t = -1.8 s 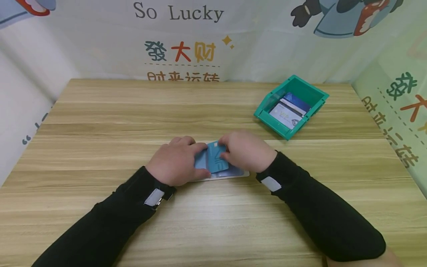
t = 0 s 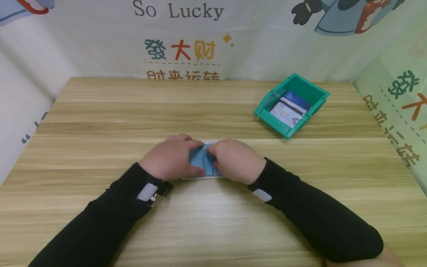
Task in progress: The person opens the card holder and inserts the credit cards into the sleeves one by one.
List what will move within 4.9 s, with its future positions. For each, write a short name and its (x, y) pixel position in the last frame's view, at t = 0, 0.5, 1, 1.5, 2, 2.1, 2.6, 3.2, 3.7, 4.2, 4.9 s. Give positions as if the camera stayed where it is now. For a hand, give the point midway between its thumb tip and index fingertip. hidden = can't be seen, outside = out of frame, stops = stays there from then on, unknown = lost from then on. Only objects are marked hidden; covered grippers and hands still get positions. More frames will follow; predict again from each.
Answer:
teal credit card: (209, 159) (203, 160) stops
right hand: (208, 160) (205, 164) (202, 161) (204, 163) (203, 162) (204, 162) (203, 162) (207, 152) (256, 108) (272, 109) (281, 117)

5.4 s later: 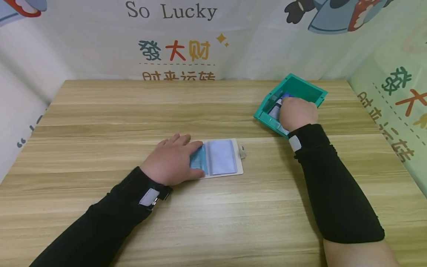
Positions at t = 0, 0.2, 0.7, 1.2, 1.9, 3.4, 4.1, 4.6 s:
white VIP card: (275, 113) (275, 113) (274, 113) (274, 113) (273, 112) (269, 101) (213, 135) (193, 140)
right hand: (276, 112) (276, 111) (274, 111) (274, 111) (274, 113) (265, 94) (216, 123) (211, 133)

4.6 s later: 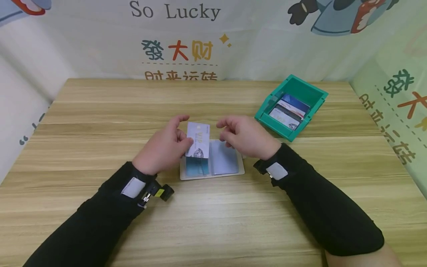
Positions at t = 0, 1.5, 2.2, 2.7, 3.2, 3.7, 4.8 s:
white VIP card: (197, 140) (203, 157) (207, 156) (212, 155) (216, 156) (218, 156) (222, 156)
left hand: (188, 129) (196, 147) (199, 146) (200, 146) (204, 149) (206, 150) (209, 152)
right hand: (213, 133) (219, 147) (221, 149) (220, 151) (220, 150) (220, 150) (216, 146)

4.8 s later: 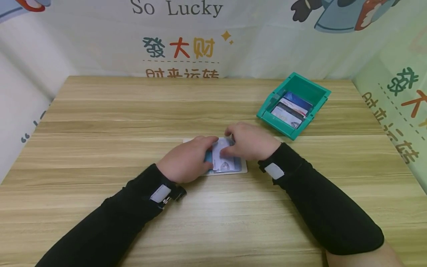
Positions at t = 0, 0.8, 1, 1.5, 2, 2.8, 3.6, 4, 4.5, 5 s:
white VIP card: (223, 154) (225, 155) (225, 156) (225, 155) (224, 152) (225, 154) (223, 153) (218, 155) (214, 154) (206, 155)
left hand: (210, 150) (211, 152) (212, 152) (212, 153) (212, 151) (213, 151) (207, 156) (207, 154) (203, 146) (196, 135)
right hand: (218, 144) (219, 139) (218, 138) (221, 133) (221, 136) (217, 139) (215, 133) (210, 134) (206, 140) (206, 145)

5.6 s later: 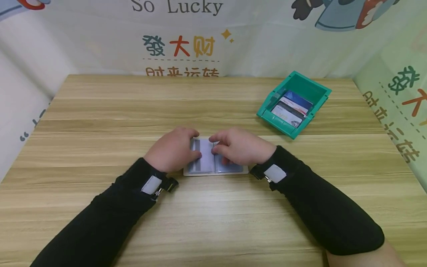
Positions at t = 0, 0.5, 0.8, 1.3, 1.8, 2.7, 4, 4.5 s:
white VIP card: (286, 116) (286, 116) (286, 116) (286, 116) (283, 114) (279, 111) stops
left hand: (195, 143) (195, 146) (196, 147) (201, 151) stops
right hand: (206, 146) (206, 147) (205, 148) (207, 148) (260, 96) (276, 108) (280, 117) (280, 117)

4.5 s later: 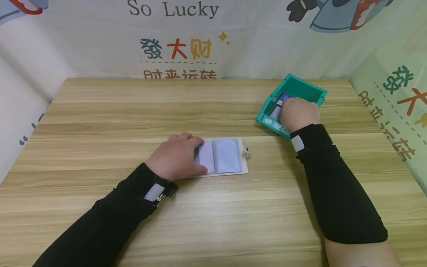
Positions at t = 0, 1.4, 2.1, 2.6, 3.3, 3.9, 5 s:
white VIP card: (276, 113) (276, 113) (276, 112) (276, 112) (281, 92) (233, 136) (222, 142)
left hand: (200, 155) (200, 155) (200, 155) (200, 155) (200, 155) (200, 154) (195, 147)
right hand: (278, 118) (278, 117) (278, 114) (274, 111) (273, 91) (223, 128) (216, 134)

